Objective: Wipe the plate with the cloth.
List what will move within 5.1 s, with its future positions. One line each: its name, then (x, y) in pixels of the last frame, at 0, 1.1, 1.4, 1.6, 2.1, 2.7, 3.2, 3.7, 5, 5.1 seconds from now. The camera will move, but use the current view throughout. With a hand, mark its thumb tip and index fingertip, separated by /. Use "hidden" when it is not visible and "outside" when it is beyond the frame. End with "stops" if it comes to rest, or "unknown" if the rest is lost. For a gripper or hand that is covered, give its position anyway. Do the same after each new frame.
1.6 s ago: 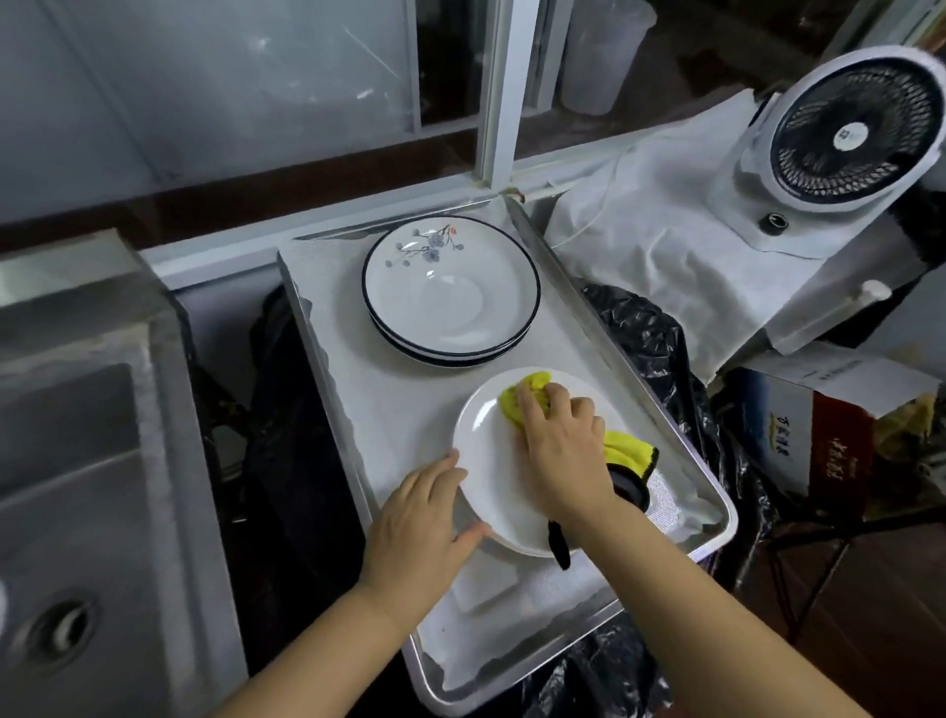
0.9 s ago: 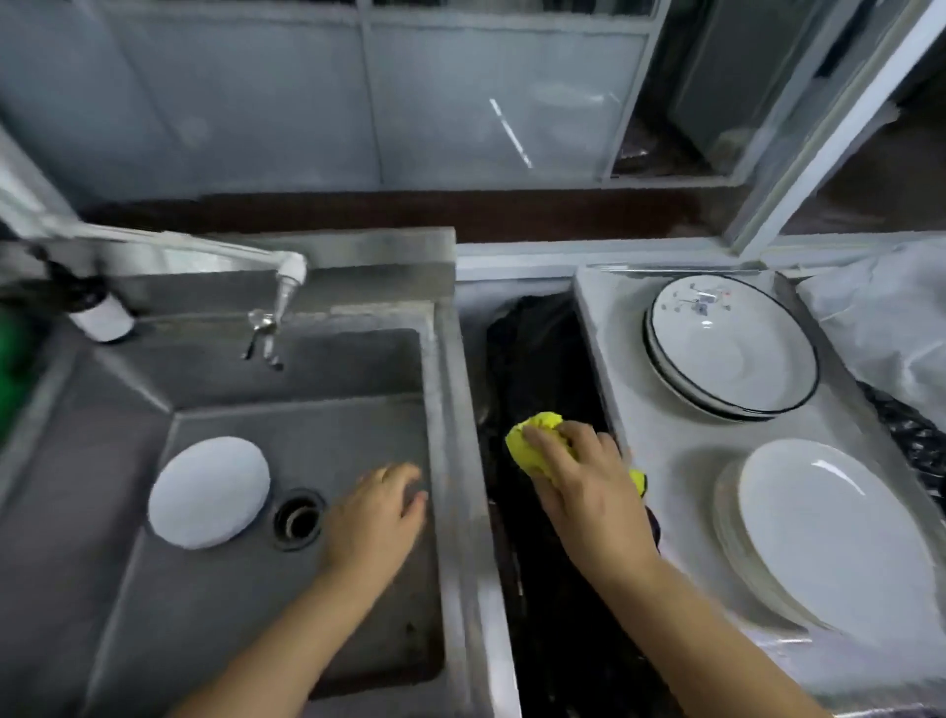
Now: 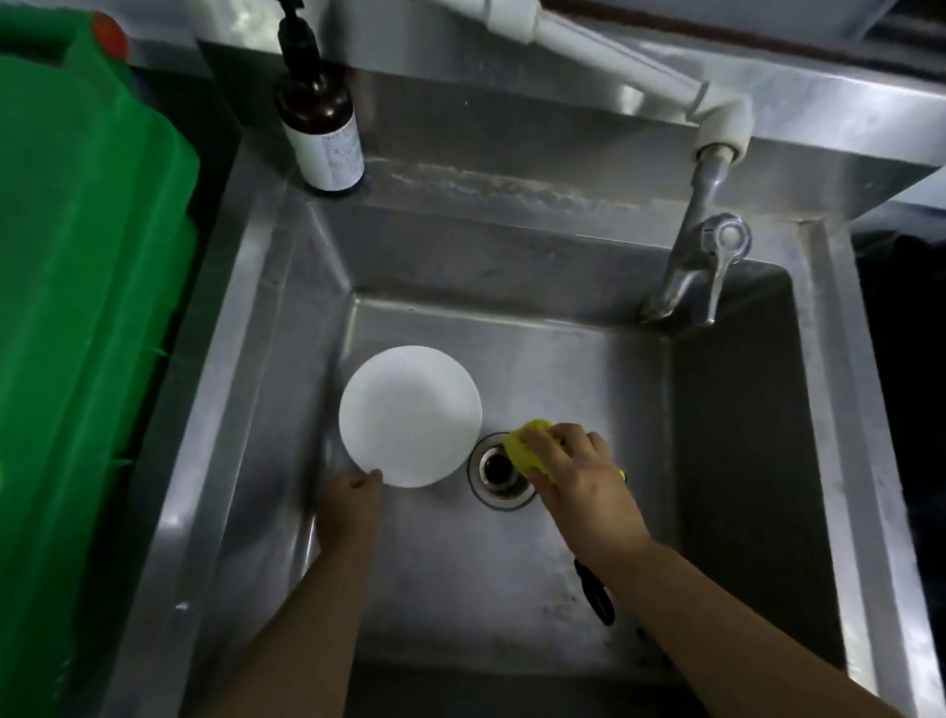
yellow cloth with black trim: (535, 449) (579, 444) (635, 446) (701, 453) hidden hidden hidden hidden hidden hidden
round white plate: (411, 415) (419, 416) (428, 408) (449, 393) (920, 451) hidden hidden hidden hidden hidden
left hand: (377, 474)/(382, 497) (389, 448)/(381, 442) (378, 442)/(376, 426) (380, 431)/(383, 417) unknown
right hand: (530, 466)/(521, 431) (573, 459)/(568, 421) (630, 465)/(625, 417) (695, 483)/(691, 433) unknown

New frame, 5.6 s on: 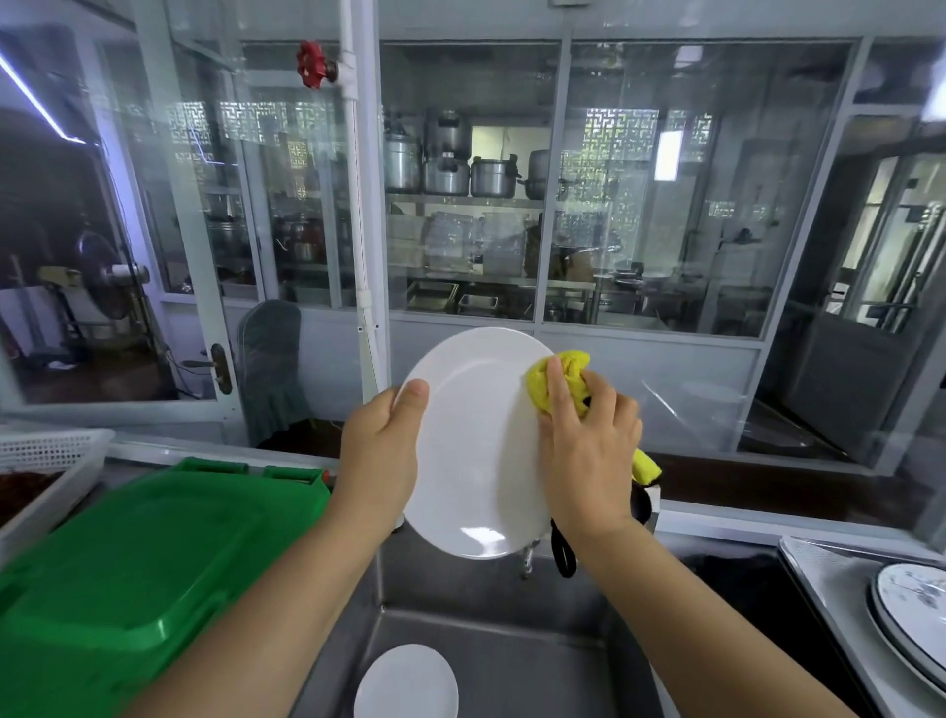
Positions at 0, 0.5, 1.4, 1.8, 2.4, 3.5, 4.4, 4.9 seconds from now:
yellow cloth with black trim: (576, 400) (493, 443) (498, 466) (538, 483) (562, 511) (541, 409) (501, 478) (542, 400)
round white plate: (482, 443) (483, 435) (486, 421) (480, 416) (480, 432) (486, 447) (488, 457) (499, 442)
left hand: (414, 379)/(429, 415) (404, 367)/(427, 393) (400, 373)/(431, 381) (386, 374)/(410, 383) (387, 408)/(403, 413) (429, 401)/(446, 411) (423, 393)/(439, 413) (446, 379)/(443, 419)
right hand: (549, 415)/(561, 365) (453, 467)/(433, 423) (467, 486)/(462, 432) (525, 500)/(513, 463) (555, 434)/(567, 409) (516, 416)/(523, 376) (482, 496)/(464, 469) (532, 415)/(530, 370)

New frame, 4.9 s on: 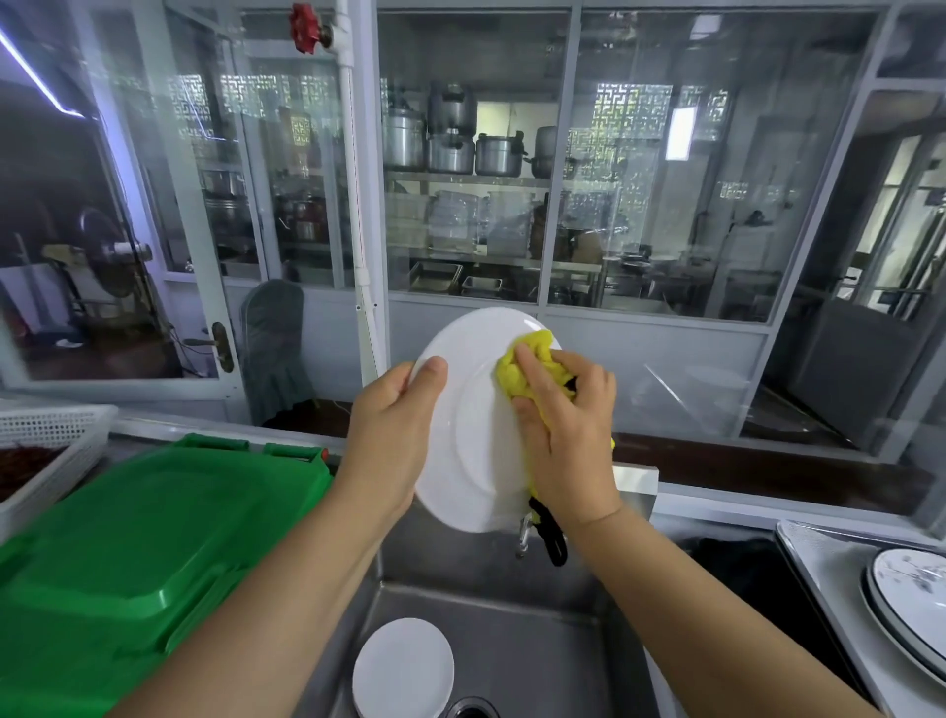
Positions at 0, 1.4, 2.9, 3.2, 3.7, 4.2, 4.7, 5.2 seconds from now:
yellow cloth with black trim: (535, 378) (555, 400) (576, 419) (556, 445) (486, 447) (575, 388) (511, 454) (454, 504)
round white plate: (489, 419) (496, 466) (494, 420) (468, 381) (484, 383) (484, 415) (460, 428) (491, 491)
left hand: (436, 354)/(434, 395) (491, 416)/(493, 410) (472, 375)/(479, 374) (414, 344)/(423, 336) (423, 366)/(434, 365) (429, 383)/(432, 375) (381, 390)/(387, 384) (400, 441)/(408, 437)
right hand: (524, 392)/(523, 346) (530, 381)/(520, 348) (574, 349)/(570, 316) (560, 419)/(572, 379) (462, 459)/(445, 428) (549, 393)/(544, 362) (504, 481)/(492, 450) (440, 521)/(438, 498)

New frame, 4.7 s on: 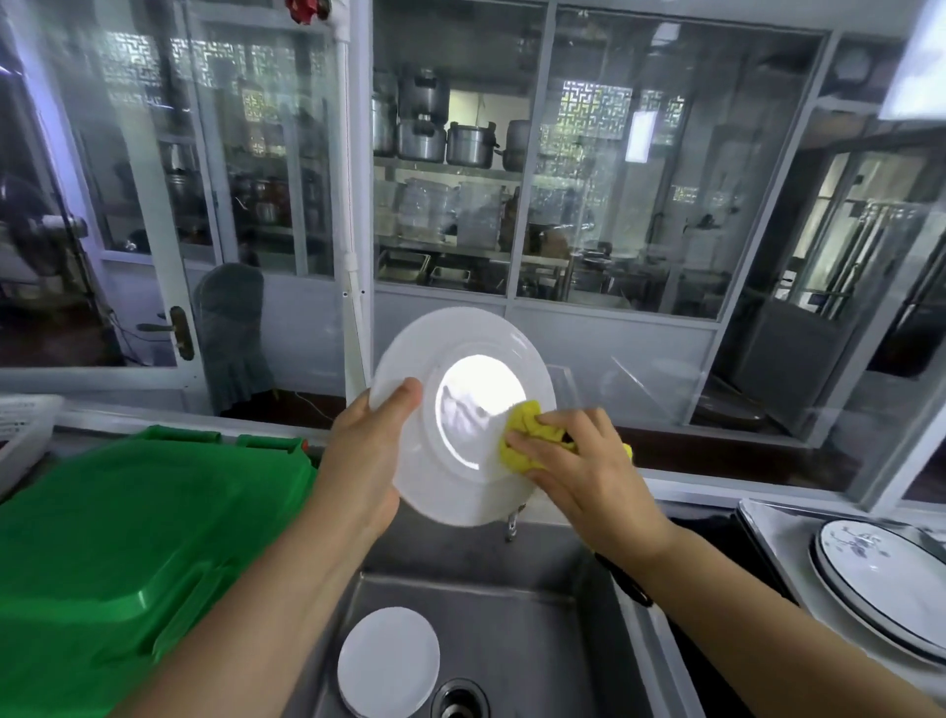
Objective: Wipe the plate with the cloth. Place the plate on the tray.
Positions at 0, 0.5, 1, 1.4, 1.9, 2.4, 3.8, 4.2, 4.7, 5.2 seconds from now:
yellow cloth with black trim: (540, 438) (486, 487) (756, 531) outside outside outside outside (665, 611) (495, 638) (488, 653)
round white plate: (464, 416) (491, 478) (596, 518) (763, 598) outside outside outside outside hidden hidden
left hand: (414, 376)/(421, 370) (423, 428)/(432, 423) (569, 460)/(575, 452) (856, 560)/(869, 565) outside outside (863, 678)/(859, 670) (532, 649)/(524, 656) (376, 693)/(376, 712) (363, 700)/outside
right hand: (533, 464)/(521, 435) (473, 503)/(468, 482) (736, 536)/(735, 507) outside outside outside outside (646, 590)/(641, 560) (484, 627)/(483, 608) (480, 641)/(480, 623)

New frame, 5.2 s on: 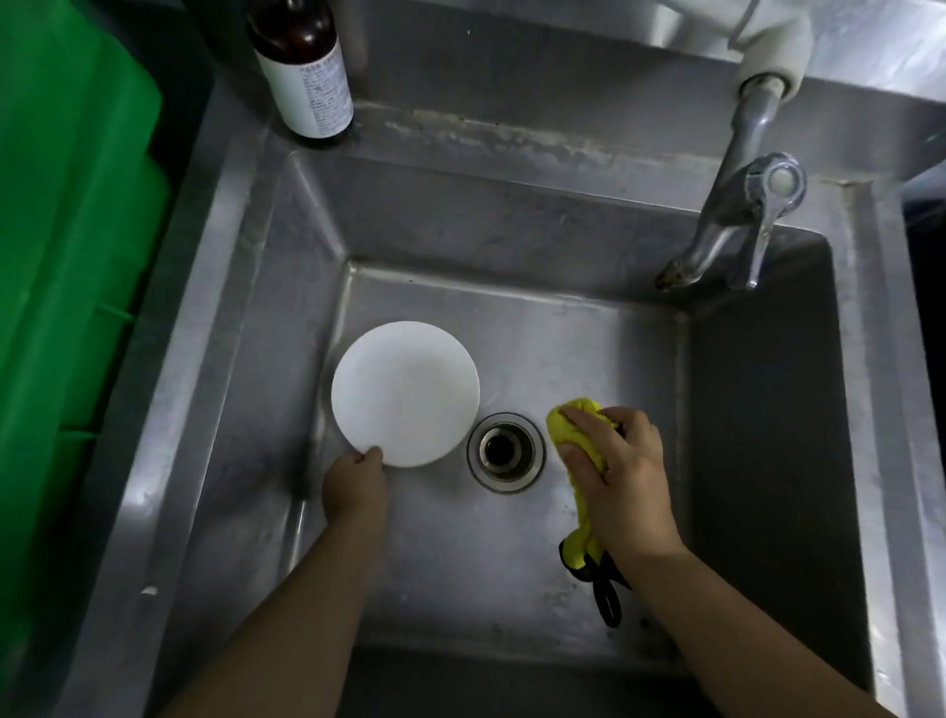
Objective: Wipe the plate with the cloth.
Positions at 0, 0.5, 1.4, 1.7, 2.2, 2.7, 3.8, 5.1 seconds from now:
yellow cloth with black trim: (581, 466) (593, 464) (908, 548) hidden hidden hidden hidden hidden
round white plate: (405, 392) (412, 391) (523, 405) hidden hidden hidden hidden hidden
left hand: (375, 451)/(384, 470) (387, 433)/(381, 423) (360, 527)/(353, 538) unknown
right hand: (566, 444)/(566, 410) (580, 440)/(581, 406) (896, 487)/(906, 403) unknown

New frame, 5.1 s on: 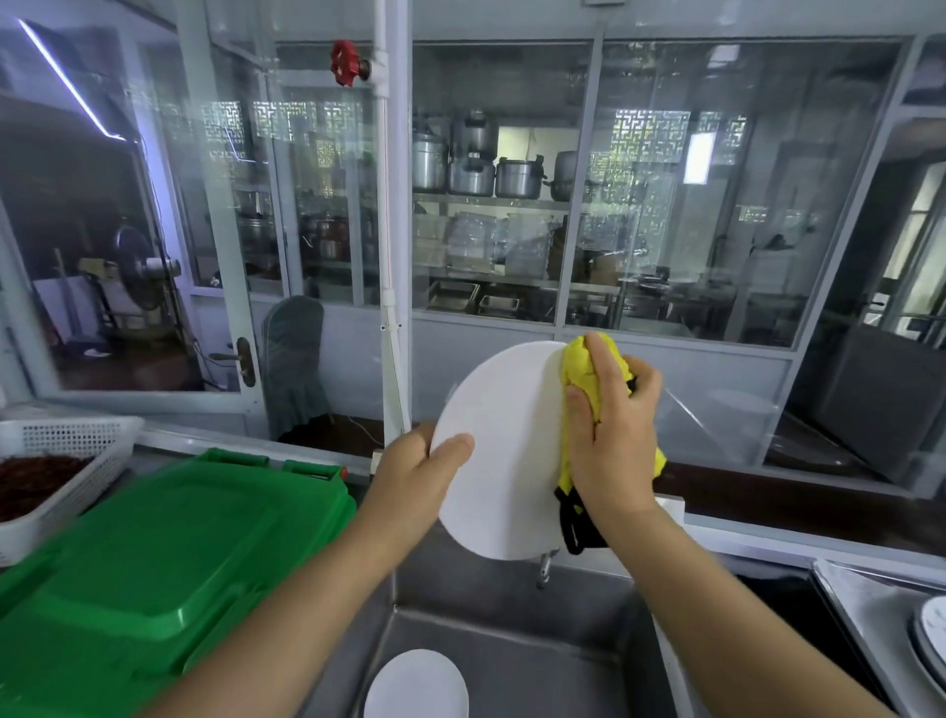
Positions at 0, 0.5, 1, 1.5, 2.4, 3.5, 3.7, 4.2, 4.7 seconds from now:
yellow cloth with black trim: (588, 415) (595, 381) (606, 407) (607, 389) (522, 475) (519, 505) (605, 463) (588, 533) (525, 477)
round white plate: (513, 450) (531, 466) (534, 444) (529, 451) (511, 428) (484, 414) (461, 422) (521, 434) (513, 440)
left hand: (471, 436)/(485, 439) (495, 399)/(498, 436) (494, 426)/(512, 413) (481, 398)/(490, 437) (420, 367)/(463, 389) (384, 384)/(421, 397) (356, 393)/(395, 405) (460, 423)/(441, 406) (465, 406)/(481, 411)
right hand: (575, 385)/(587, 333) (565, 378)/(562, 328) (599, 381)/(618, 326) (584, 385)/(593, 326) (498, 495)/(461, 458) (501, 524)/(478, 489) (590, 474)/(588, 425) (576, 432)/(585, 399) (477, 505)/(490, 452)

